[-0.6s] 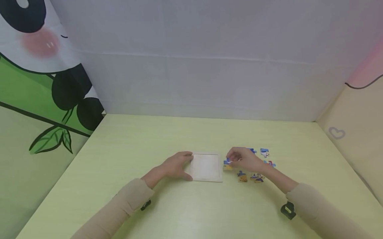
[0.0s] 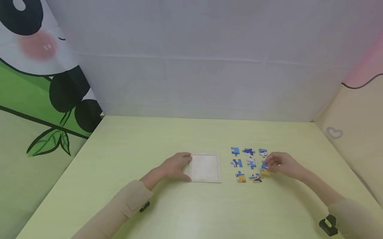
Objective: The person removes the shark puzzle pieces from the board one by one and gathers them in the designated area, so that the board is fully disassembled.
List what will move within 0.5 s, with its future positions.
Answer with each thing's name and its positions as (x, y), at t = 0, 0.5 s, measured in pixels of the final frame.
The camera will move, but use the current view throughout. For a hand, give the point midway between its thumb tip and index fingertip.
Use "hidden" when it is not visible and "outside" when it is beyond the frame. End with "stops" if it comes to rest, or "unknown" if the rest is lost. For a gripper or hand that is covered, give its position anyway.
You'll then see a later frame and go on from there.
blue and yellow puzzle piece: (265, 170) (273, 178)
right hand: (260, 167) (266, 174)

